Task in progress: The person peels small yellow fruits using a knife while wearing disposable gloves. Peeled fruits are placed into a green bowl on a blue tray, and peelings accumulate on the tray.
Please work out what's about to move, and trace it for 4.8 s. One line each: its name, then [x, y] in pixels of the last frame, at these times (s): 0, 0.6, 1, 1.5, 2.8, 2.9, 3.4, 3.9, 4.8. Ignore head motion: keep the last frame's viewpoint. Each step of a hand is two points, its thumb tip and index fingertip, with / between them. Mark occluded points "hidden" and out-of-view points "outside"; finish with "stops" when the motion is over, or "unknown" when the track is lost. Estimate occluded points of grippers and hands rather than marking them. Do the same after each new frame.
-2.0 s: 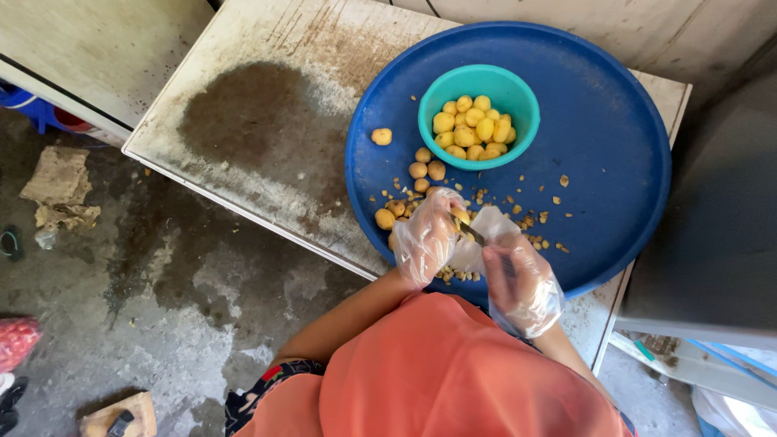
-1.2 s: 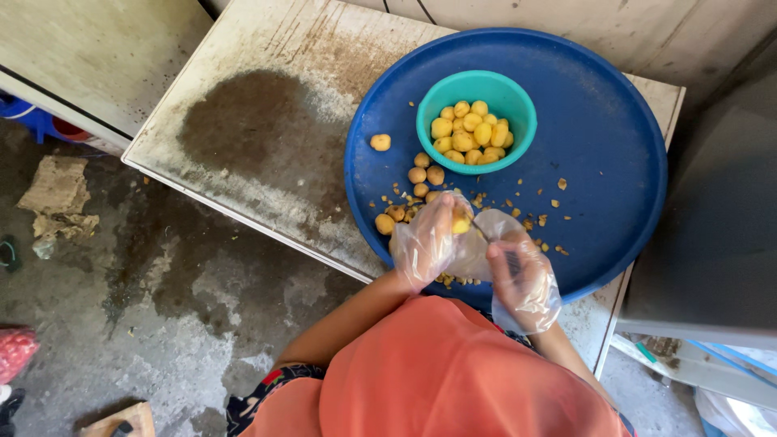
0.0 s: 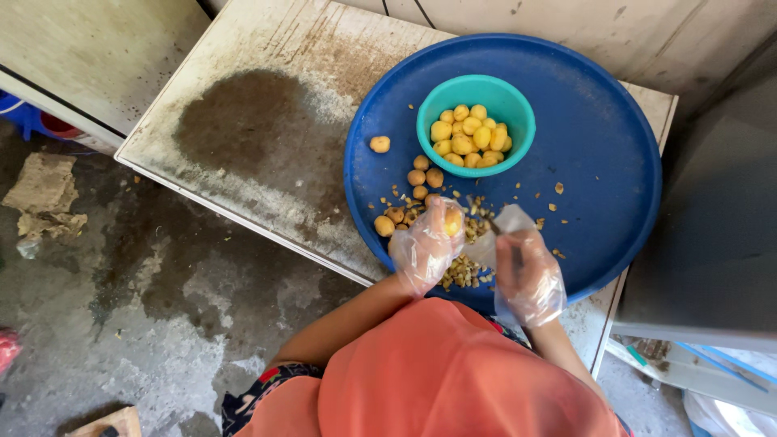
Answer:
small paring knife: [501, 238] [502, 238] [502, 237] [478, 244] [503, 238] [486, 246] [501, 245] [500, 245] [485, 248]
small yellow fruit: [452, 222] [456, 224] [460, 232] [459, 219] [455, 226] [457, 227] [460, 231] [470, 228] [471, 229]
left hand: [437, 197]/[460, 220] [458, 223]/[454, 214] [460, 228]/[458, 214] [456, 226]/[448, 200] [457, 226]/[454, 216] [459, 218]/[461, 212] [467, 236]/[464, 217] [475, 244]/[471, 221] [475, 221]/[478, 235]
right hand: [501, 236]/[506, 237] [501, 237]/[505, 239] [503, 238]/[507, 240] [480, 249]/[491, 249] [502, 237]/[506, 240] [488, 247]/[493, 247] [499, 245]/[503, 247] [499, 248]/[501, 248] [488, 252]/[493, 248]

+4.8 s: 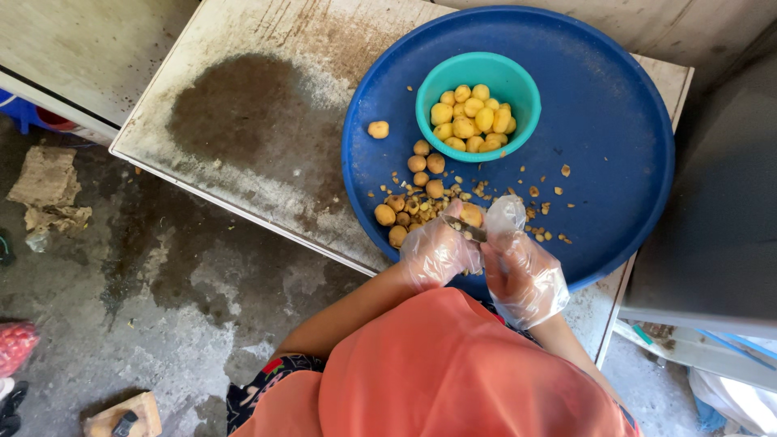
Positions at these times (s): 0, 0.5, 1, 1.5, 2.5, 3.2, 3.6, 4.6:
small paring knife: [483, 237] [501, 227] [480, 234] [483, 237] [502, 234] [482, 238] [483, 236] [488, 236]
left hand: [473, 208]/[477, 222] [459, 202]/[470, 224] [452, 201]/[465, 231] [469, 224]/[462, 220] [476, 238]/[465, 219] [446, 199]/[474, 225] [444, 203]/[466, 225] [453, 204]/[464, 223]
right hand: [486, 241]/[492, 237] [504, 233]/[507, 231] [486, 241]/[490, 239] [490, 242]/[509, 239] [500, 234]/[508, 236] [485, 242]/[491, 243] [488, 239]/[494, 240] [492, 236]/[498, 237]

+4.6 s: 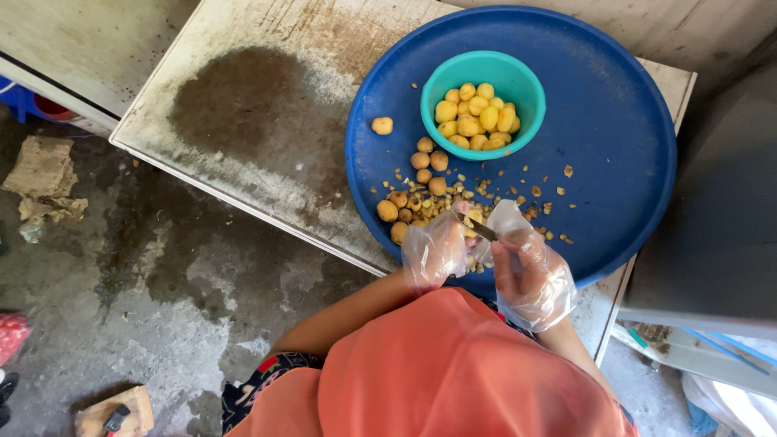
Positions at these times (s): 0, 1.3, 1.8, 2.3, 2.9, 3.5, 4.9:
small paring knife: [494, 238] [510, 234] [507, 236] [492, 238] [487, 237] [494, 241] [494, 246]
left hand: [458, 205]/[468, 224] [468, 228]/[462, 205] [455, 200]/[483, 210] [458, 204]/[475, 220] [462, 199]/[479, 222] [460, 205]/[477, 224] [479, 228]/[470, 207]
right hand: [497, 238]/[504, 239] [510, 233]/[513, 235] [507, 237]/[512, 239] [495, 244]/[525, 235] [491, 242]/[495, 224] [500, 244]/[508, 245] [497, 247]/[503, 251]

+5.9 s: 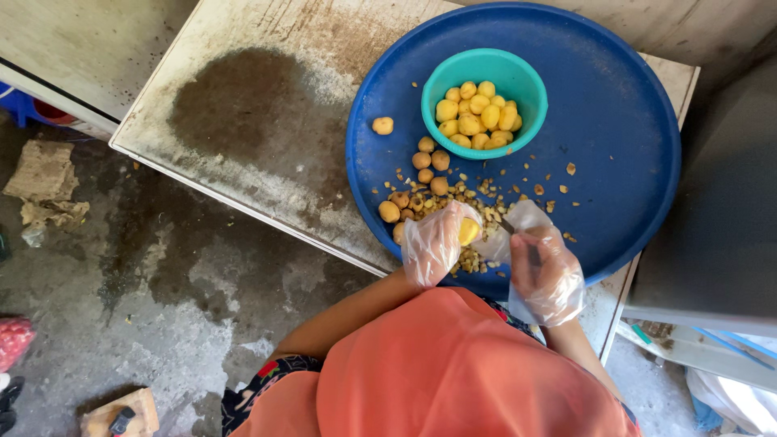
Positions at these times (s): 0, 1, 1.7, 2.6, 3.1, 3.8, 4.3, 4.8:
small paring knife: [515, 234] [501, 235] [518, 231] [502, 240] [515, 236] [502, 238] [489, 238] [493, 235]
small yellow fruit: [466, 231] [472, 221] [471, 225] [474, 229] [470, 227] [470, 214] stops
left hand: [462, 214]/[464, 211] [456, 198]/[474, 226] [473, 226]/[466, 206] [470, 227]/[477, 215] [474, 228]/[473, 209] [450, 199]/[473, 211] [457, 209]/[465, 227] [454, 203]/[486, 224]
right hand: [515, 234]/[521, 236] [504, 236]/[510, 236] [517, 230]/[529, 229] [502, 243]/[513, 245] [516, 234]/[522, 237] [503, 239]/[508, 239] [493, 242]/[502, 244] [493, 240]/[502, 237]

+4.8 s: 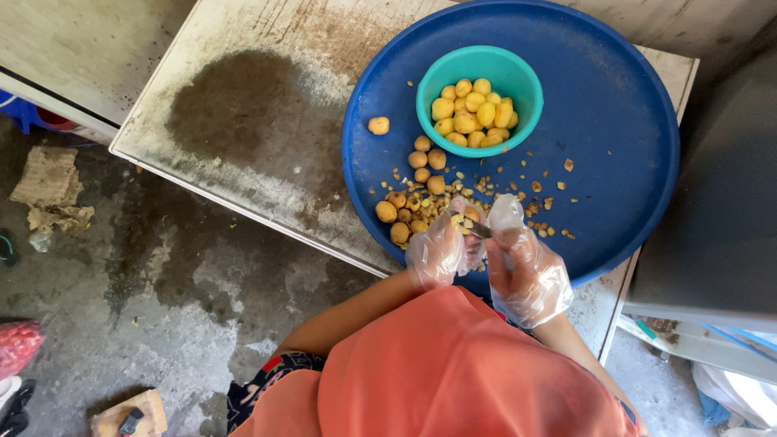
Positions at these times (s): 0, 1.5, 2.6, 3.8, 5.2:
small paring knife: [489, 234] [489, 239] [498, 233] [508, 232] [497, 237]
left hand: [451, 202]/[484, 224] [465, 220]/[461, 198] [461, 213]/[466, 205] [479, 240]/[474, 212] [471, 238]/[465, 216]
right hand: [490, 239]/[498, 236] [492, 243]/[500, 243] [502, 236]/[510, 239] [509, 230]/[526, 226] [502, 239]/[510, 237]

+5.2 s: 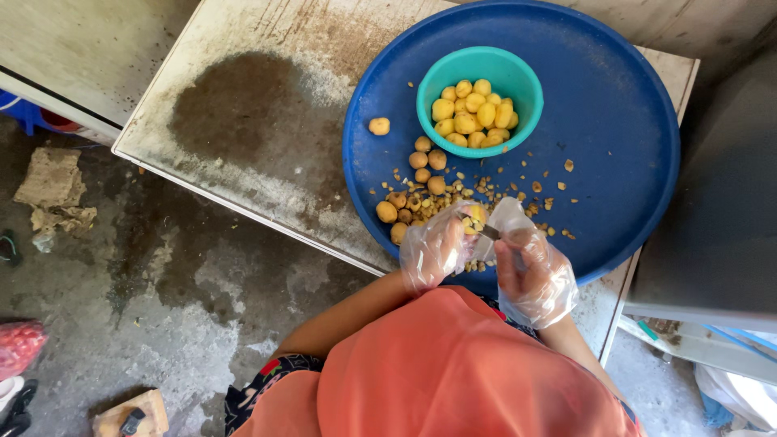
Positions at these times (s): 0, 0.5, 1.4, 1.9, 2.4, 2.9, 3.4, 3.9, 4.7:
small paring knife: [498, 237] [500, 238] [496, 242] [505, 239] [519, 232] [500, 235] [492, 234] [523, 226] [519, 233]
left hand: [472, 238]/[465, 216] [470, 233]/[472, 224] [475, 243]/[471, 216] [478, 244]/[473, 216] [473, 242]/[473, 211] [486, 242]/[492, 219] [462, 210]/[477, 227] [461, 210]/[482, 226] [452, 217]/[478, 216]
right hand: [502, 239]/[511, 237] [502, 243]/[509, 241] [500, 246]/[505, 243] [505, 242]/[511, 241] [520, 231]/[525, 232] [498, 236]/[503, 234] [495, 236]/[502, 237] [517, 226]/[526, 229] [518, 234]/[523, 235]

